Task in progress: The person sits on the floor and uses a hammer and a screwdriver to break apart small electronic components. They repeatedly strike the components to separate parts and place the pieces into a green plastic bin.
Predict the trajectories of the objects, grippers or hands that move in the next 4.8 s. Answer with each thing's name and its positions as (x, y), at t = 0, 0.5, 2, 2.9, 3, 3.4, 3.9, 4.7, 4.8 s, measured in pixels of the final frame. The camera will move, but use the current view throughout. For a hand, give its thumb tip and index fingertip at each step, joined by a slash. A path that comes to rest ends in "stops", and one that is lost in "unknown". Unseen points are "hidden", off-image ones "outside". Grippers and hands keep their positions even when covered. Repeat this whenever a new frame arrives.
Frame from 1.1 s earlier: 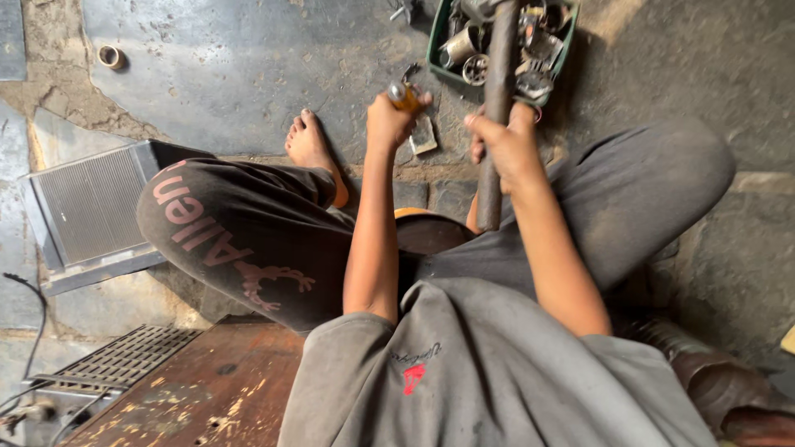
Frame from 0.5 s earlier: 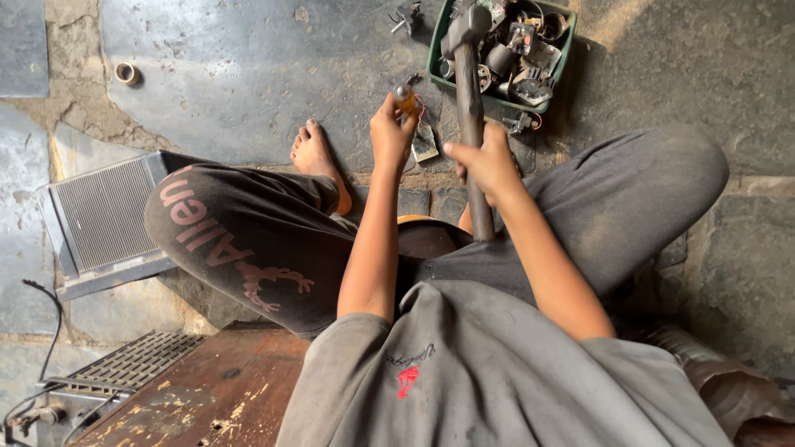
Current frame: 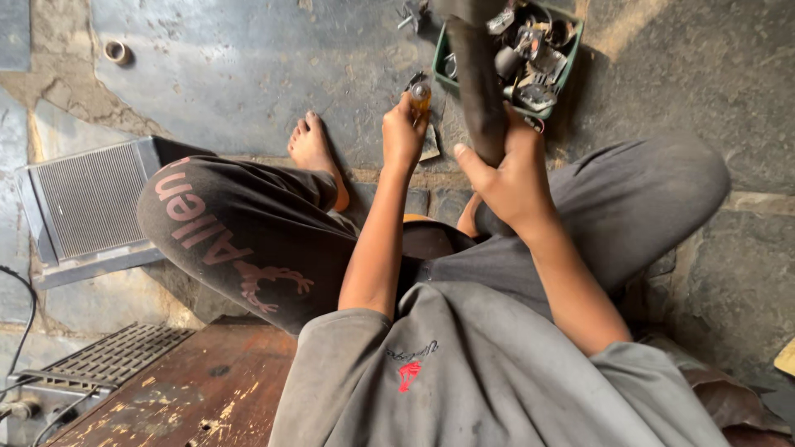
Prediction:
wooden-handled hammer: (478, 87) (486, 110) (493, 116) (480, 119) (475, 121) (468, 130) (459, 93) (479, 96) (482, 96)
yellow-handled screwdriver: (420, 99) (423, 93) (406, 65) (407, 62) (414, 64) (422, 50) (424, 54) (410, 47) (409, 50)
left hand: (426, 113)/(415, 101) (432, 103)/(420, 91) (419, 70)/(410, 54) (420, 71)/(410, 54) (424, 73)/(415, 56) (429, 63)/(419, 41) (431, 59)/(425, 38) (422, 57)/(411, 39) (421, 57)/(410, 41)
right hand: (462, 155)/(479, 141) (475, 162)/(482, 150) (471, 153)/(481, 147) (463, 164)/(476, 157) (461, 167)/(478, 155) (456, 168)/(474, 159) (451, 143)/(463, 136) (461, 141)/(469, 133) (461, 140)/(470, 133)

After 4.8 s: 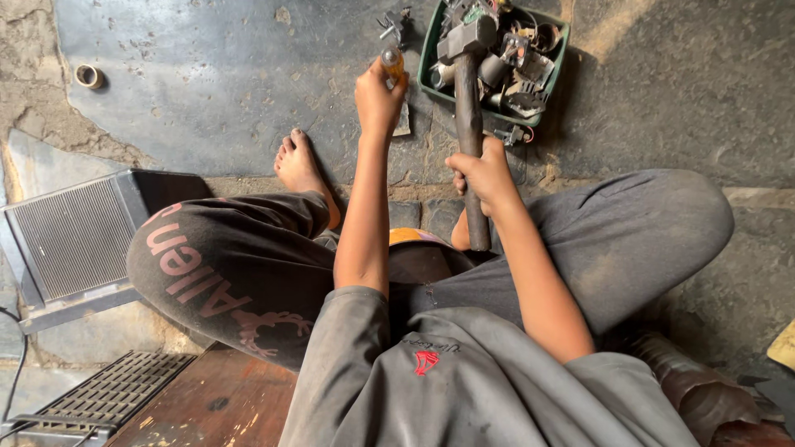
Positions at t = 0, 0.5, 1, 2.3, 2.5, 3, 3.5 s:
wooden-handled hammer: (468, 114) (464, 115) (462, 114) (473, 110) (487, 110) (482, 116) (481, 115)
right hand: (450, 159)/(458, 151) (446, 160)/(458, 159) (446, 161)/(456, 157) (450, 155)/(467, 147) (460, 145)/(476, 144) (456, 149)/(470, 152) (456, 149)/(468, 151)

